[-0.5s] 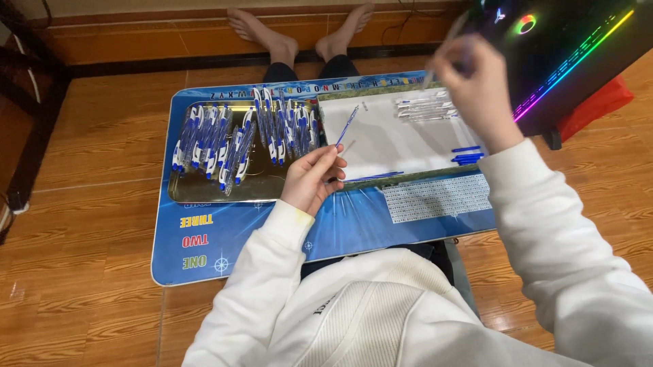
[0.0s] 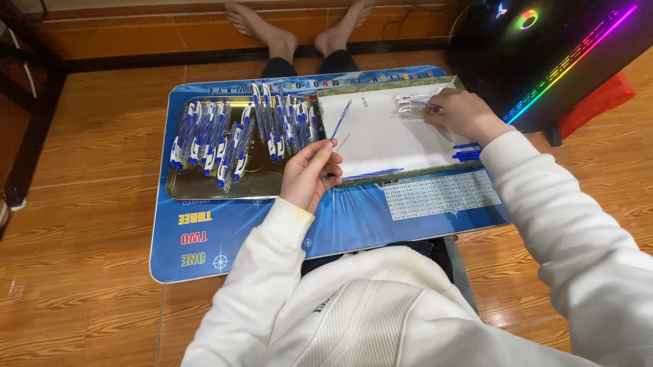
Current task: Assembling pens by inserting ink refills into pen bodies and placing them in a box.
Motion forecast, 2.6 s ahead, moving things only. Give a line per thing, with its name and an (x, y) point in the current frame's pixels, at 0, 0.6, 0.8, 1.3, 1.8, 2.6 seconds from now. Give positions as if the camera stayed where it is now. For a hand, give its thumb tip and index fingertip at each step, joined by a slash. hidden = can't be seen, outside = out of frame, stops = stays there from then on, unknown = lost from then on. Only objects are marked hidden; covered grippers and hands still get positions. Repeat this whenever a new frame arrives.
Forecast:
blue ink refill: (426, 104) (430, 95) (433, 95) (430, 69) (361, 77) (348, 97)
right hand: (429, 118)/(429, 114) (432, 108)/(433, 104) (434, 110)/(436, 106) (417, 90)/(415, 88) (347, 93)/(342, 100) (342, 112)/(340, 117)

